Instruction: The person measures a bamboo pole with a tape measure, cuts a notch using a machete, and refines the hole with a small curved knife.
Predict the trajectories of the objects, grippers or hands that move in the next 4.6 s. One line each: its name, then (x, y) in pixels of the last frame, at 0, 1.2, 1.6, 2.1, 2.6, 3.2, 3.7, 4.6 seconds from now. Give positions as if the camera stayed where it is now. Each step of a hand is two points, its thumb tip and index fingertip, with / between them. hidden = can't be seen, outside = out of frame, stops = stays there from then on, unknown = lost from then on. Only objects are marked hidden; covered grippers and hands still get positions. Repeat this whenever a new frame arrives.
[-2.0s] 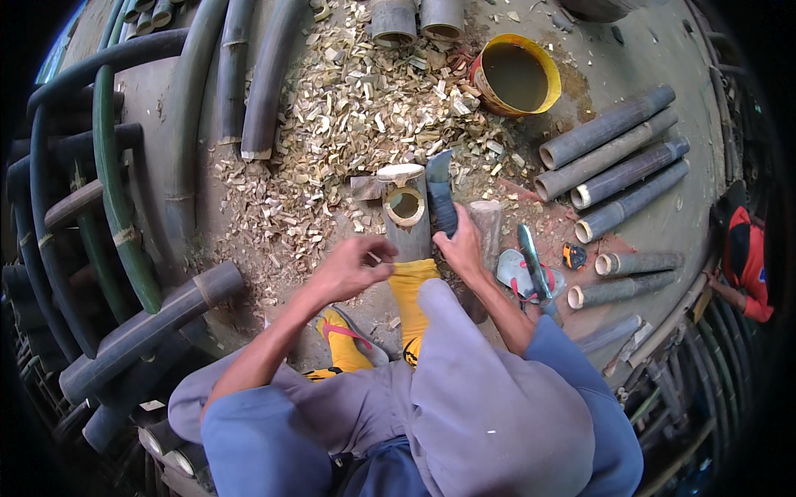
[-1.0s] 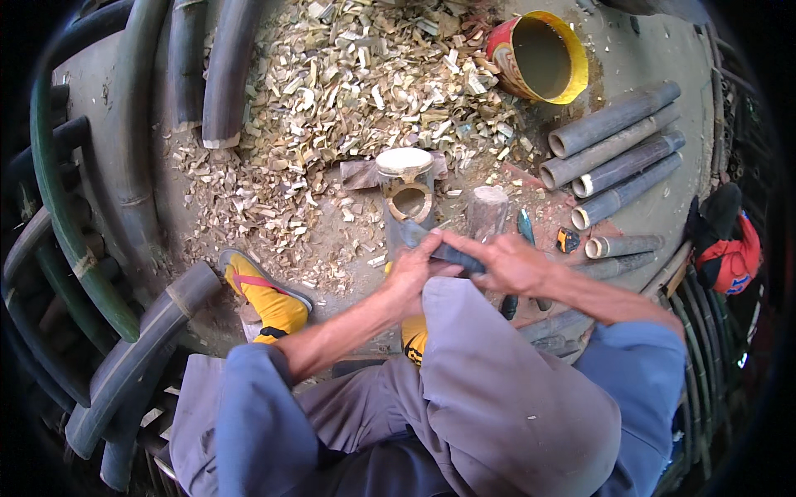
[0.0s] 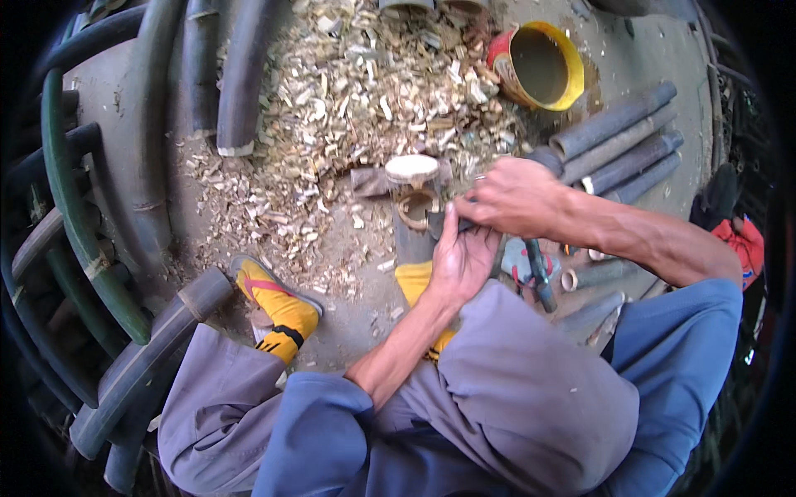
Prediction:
curved knife with dark wrapped handle: (470, 216) (471, 232) (481, 173) (472, 230) (452, 247) (464, 221) (487, 220) (358, 269)
left hand: (450, 206)/(478, 194) (463, 214)/(473, 229) (422, 193)/(446, 181) (459, 217)/(479, 217) (445, 228)/(450, 239) (418, 243)/(394, 233) (439, 241)/(408, 211) (364, 285)/(348, 270)
right hand: (485, 207)/(461, 193) (472, 249)/(469, 217) (451, 205)/(451, 197) (485, 232)/(470, 216) (454, 264)/(451, 237) (483, 232)/(466, 222) (466, 233)/(468, 215) (369, 270)/(362, 262)

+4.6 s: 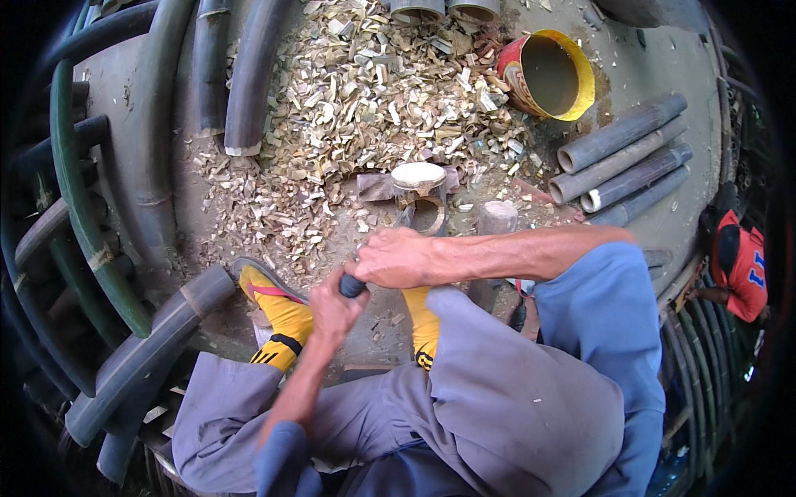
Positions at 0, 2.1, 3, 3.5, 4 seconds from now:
curved knife with dark wrapped handle: (361, 273) (410, 295) (358, 228) (354, 193) (338, 242)
left hand: (366, 290)/(351, 274) (411, 323)/(395, 300) (344, 239)/(343, 226) (307, 177)/(319, 170) (315, 255)/(319, 237)
right hand: (372, 275)/(365, 267) (413, 296)/(414, 295) (382, 235)/(370, 220) (361, 214)/(361, 176) (364, 254)/(348, 229)

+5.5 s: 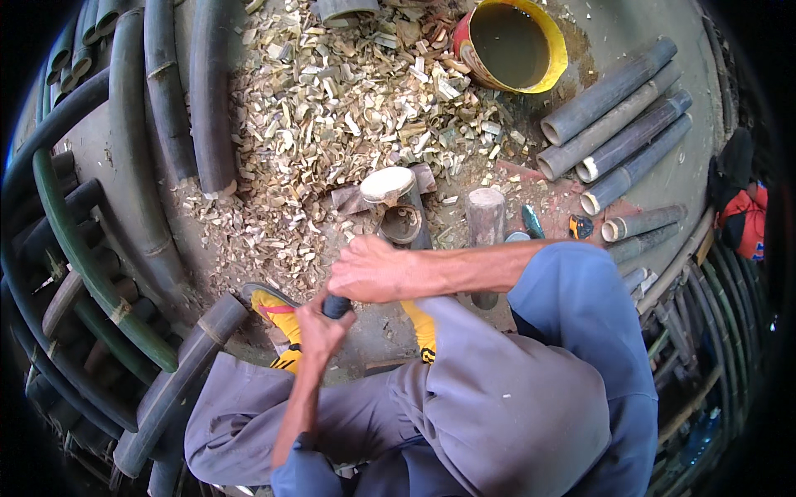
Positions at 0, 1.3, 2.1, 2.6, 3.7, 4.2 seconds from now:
curved knife with dark wrapped handle: (347, 291) (321, 261) (475, 182) (516, 237) (457, 238) (458, 256)
left hand: (340, 309)/(330, 287) (305, 281)/(300, 266) (463, 324)/(436, 251) (465, 272)/(477, 232) (440, 225)/(458, 224) (443, 242)/(453, 251)
right hand: (350, 276)/(343, 271) (344, 253)/(327, 247) (469, 231)/(468, 188) (517, 250)/(514, 212) (489, 248)/(461, 222) (478, 283)/(468, 260)

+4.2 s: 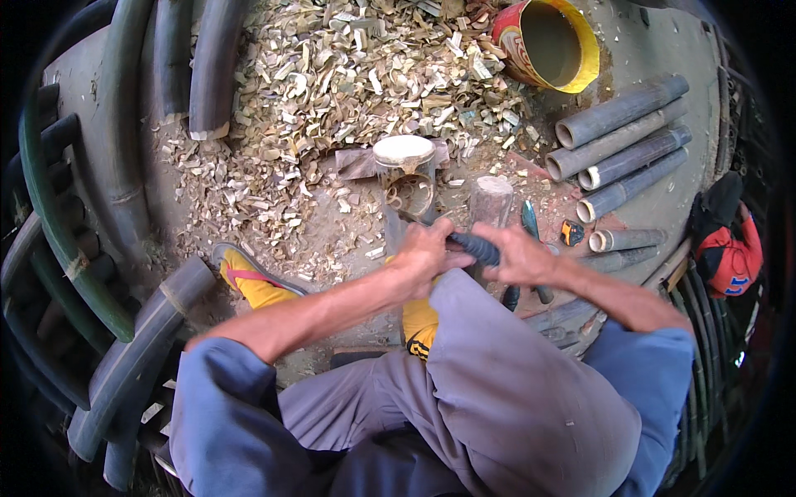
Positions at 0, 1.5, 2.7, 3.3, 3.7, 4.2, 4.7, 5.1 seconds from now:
curved knife with dark wrapped handle: (463, 241) (461, 191) (329, 234) (343, 267) (329, 258) (317, 225) (322, 244) (397, 285)
left hand: (450, 224)/(457, 236) (433, 180)/(457, 172) (318, 256)/(312, 238) (340, 283)/(331, 262) (321, 275)/(313, 249) (293, 235)/(298, 218) (303, 259)/(303, 241) (411, 302)/(395, 294)
right hand: (479, 272)/(472, 246) (488, 187)/(485, 172) (343, 240)/(326, 225) (350, 258)/(331, 251) (345, 250)/(322, 244) (340, 241)/(320, 217) (346, 254)/(325, 234) (400, 283)/(400, 279)

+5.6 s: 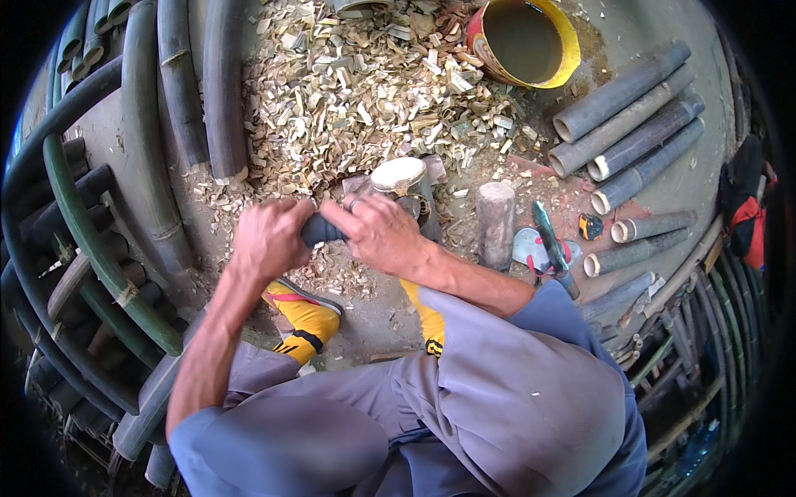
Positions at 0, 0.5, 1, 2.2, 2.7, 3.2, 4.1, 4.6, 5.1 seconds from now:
curved knife with dark wrapped handle: (330, 226) (349, 271) (335, 211) (341, 208) (338, 285) (580, 94) (468, 257) (455, 267) (433, 171)
left hand: (300, 229)/(306, 214) (344, 280)/(335, 259) (301, 210)/(309, 198) (306, 210)/(310, 197) (351, 298)/(340, 286) (490, 277)/(477, 228) (459, 239)/(474, 246) (455, 237)/(460, 256) (406, 192)/(435, 174)
right hand: (354, 224)/(337, 206) (359, 256)/(341, 248) (348, 229)/(342, 203) (359, 210)/(349, 194) (392, 284)/(378, 248) (566, 119)/(571, 100) (501, 277)/(465, 234) (466, 285)/(457, 248) (444, 176)/(437, 163)

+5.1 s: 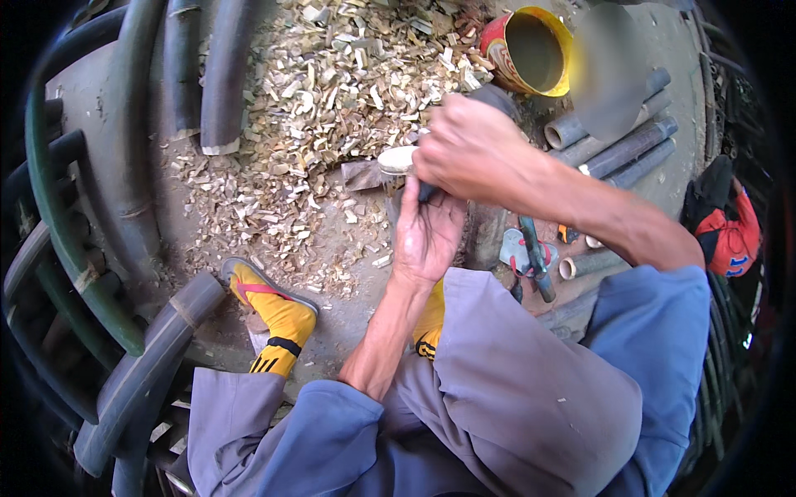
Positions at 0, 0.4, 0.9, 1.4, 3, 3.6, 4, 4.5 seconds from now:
curved knife with dark wrapped handle: (448, 155) (495, 206) (450, 84) (484, 121) hidden hidden (469, 96) (441, 95)
long dark bamboo pole with trimmed end: (231, 27) (231, 27) outside (373, 103) (740, 256) (698, 278) (416, 393) (471, 484)
left hand: (411, 179)/(440, 163) (277, 182)/(252, 176) (322, 163)/(276, 159) (283, 86)/(328, 86) (588, 457)/(680, 453) (582, 426)/(664, 407) (505, 342)/(484, 282) (485, 356)/(442, 320)
right hand: (449, 166)/(443, 153) (502, 216)/(491, 189) (434, 123)/(450, 83) (437, 287)/(404, 224) unknown

